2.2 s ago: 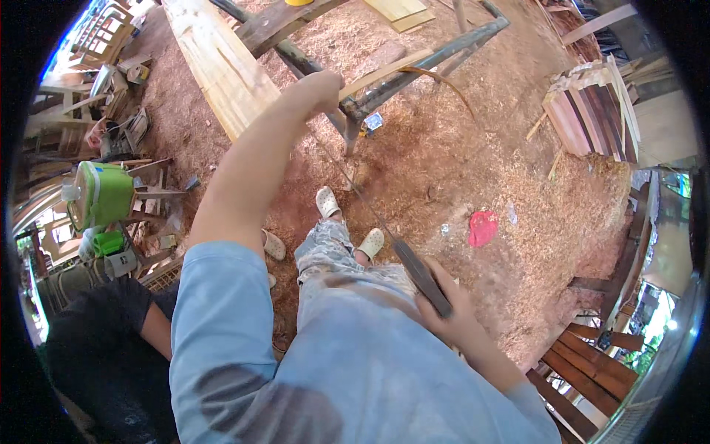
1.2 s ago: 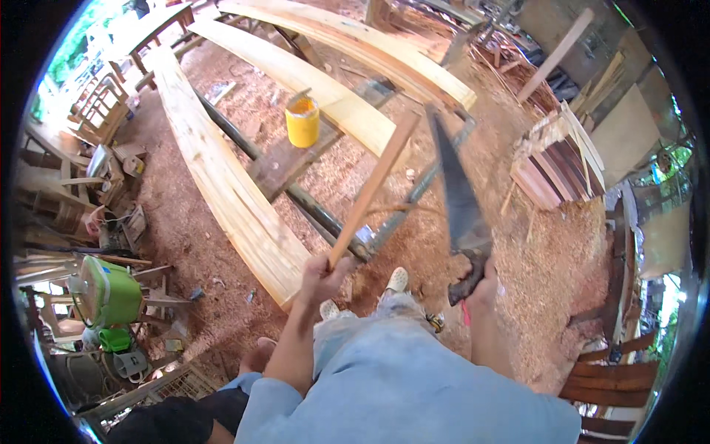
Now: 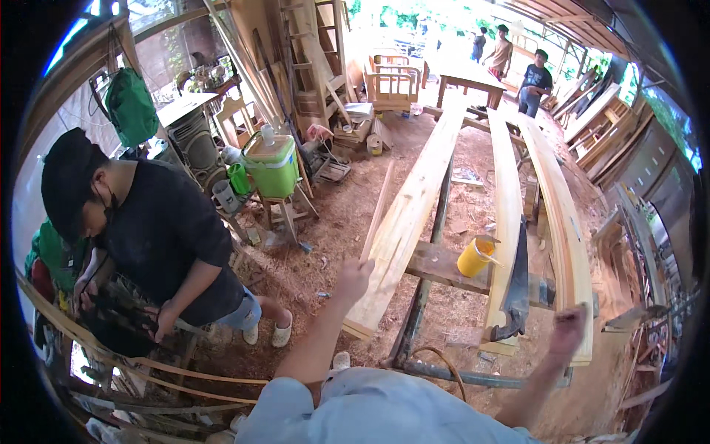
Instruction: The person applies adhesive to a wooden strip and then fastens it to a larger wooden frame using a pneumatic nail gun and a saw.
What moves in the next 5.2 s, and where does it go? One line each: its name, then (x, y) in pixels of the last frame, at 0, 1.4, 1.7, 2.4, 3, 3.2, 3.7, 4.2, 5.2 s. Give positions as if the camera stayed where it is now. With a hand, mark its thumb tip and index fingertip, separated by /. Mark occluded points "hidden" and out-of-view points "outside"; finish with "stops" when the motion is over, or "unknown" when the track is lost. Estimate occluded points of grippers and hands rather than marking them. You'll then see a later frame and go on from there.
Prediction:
short thin wooden strip: (377, 214) (442, 233) (447, 215) (532, 286) (512, 284) stops
left hand: (374, 259)/(370, 267) (430, 257)/(425, 258) (433, 262)/(430, 263) (493, 323)/(486, 323) (479, 308)/(476, 304) (454, 307)/(451, 304) (421, 287)/(408, 296) (430, 285)/(416, 293) (420, 294)/(411, 298)

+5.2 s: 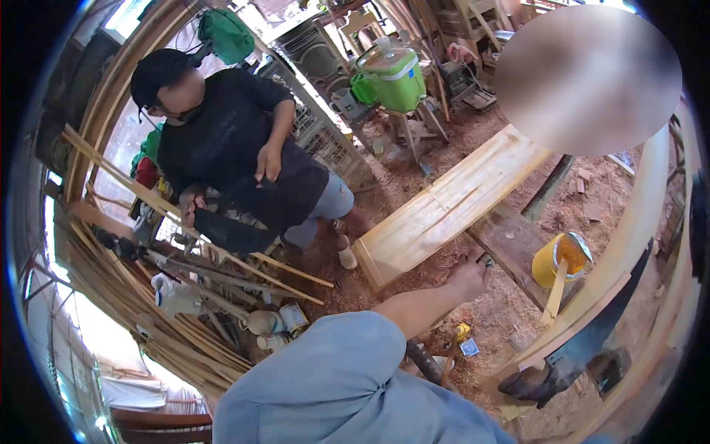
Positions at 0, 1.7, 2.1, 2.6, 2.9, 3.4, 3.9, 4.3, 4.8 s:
left hand: (489, 267)/(480, 267) (426, 366)/(424, 361) outside outside unknown

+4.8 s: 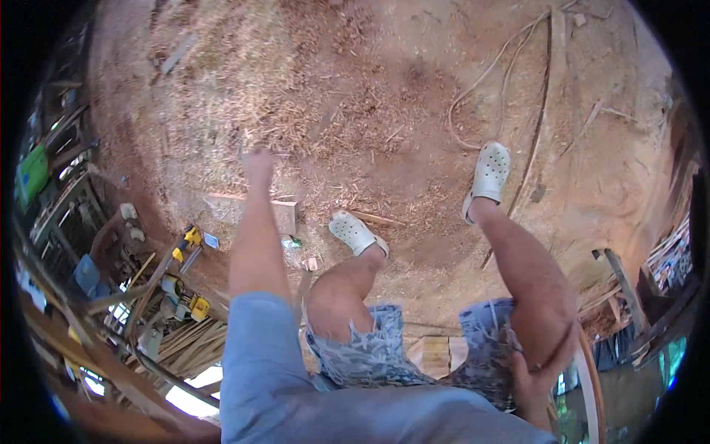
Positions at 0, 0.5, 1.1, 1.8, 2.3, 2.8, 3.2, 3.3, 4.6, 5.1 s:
slim silver pen: (270, 153) (273, 155) (491, 339) (425, 436) outside (301, 413) (282, 426) (281, 426) hidden hidden
left hand: (263, 146)/(258, 149) (287, 155)/(284, 149) (487, 332)/(488, 316) (417, 434)/(427, 422) outside/(387, 432) (324, 414)/(322, 407) (273, 424)/(269, 421) (271, 423)/(269, 420) (232, 348)/(236, 347) (175, 317)/(175, 316)
right hand: (518, 356)/(572, 322) (522, 350)/(581, 312) (515, 363)/(527, 336) outside outside/(353, 440) (307, 420)/(299, 408) (283, 430)/(283, 425) (282, 430)/(280, 425) (272, 306)/(272, 302) (241, 324)/(243, 319)

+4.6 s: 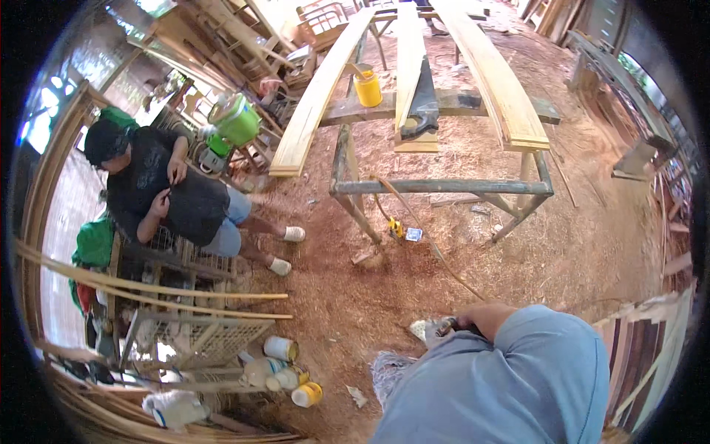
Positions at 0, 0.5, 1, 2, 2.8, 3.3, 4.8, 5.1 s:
left hand: (384, 410)/(387, 414) (286, 357)/(286, 358) (301, 306)/(299, 311) (279, 200)/(274, 196) (267, 196)/(266, 195) (282, 188)/(285, 194) (317, 199)/(313, 204) (308, 187)/(305, 192)
right hand: (446, 334)/(444, 332) (424, 328)/(425, 325) (423, 326)/(421, 331) (427, 287)/(428, 293) (368, 224)/(374, 225) (359, 151)/(367, 131) (333, 198)/(325, 188) (338, 205)/(343, 207)

